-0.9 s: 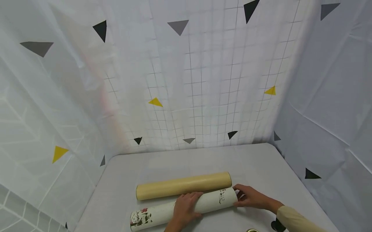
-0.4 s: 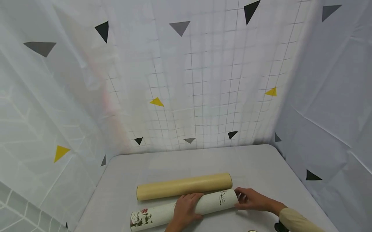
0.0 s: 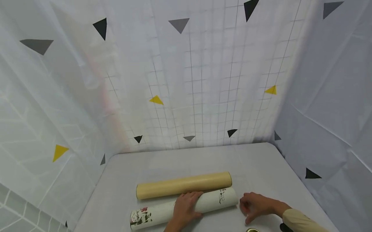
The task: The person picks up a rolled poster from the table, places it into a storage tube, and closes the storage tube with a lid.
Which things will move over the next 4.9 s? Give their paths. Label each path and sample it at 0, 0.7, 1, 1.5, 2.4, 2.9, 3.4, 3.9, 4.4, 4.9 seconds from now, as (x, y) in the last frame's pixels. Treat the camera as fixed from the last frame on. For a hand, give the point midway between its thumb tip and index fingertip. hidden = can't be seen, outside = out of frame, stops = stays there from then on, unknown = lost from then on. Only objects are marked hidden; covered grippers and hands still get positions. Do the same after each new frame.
round gold metal lid: (252, 231) (250, 227) (248, 226) (247, 223) (243, 208) (245, 206) (244, 197) (243, 197) (242, 196) (240, 191)
right hand: (249, 216) (251, 220) (250, 221) (246, 212) (244, 207) (246, 207) (245, 197) (244, 198) (241, 198) (240, 191)

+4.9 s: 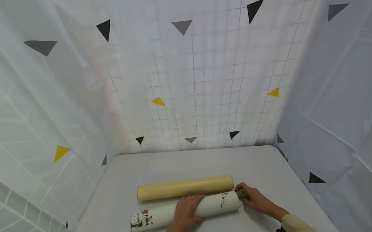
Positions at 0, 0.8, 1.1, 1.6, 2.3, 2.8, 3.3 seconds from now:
right hand: (242, 195) (236, 188) (236, 188) (235, 187) (232, 186) (232, 185) (232, 188)

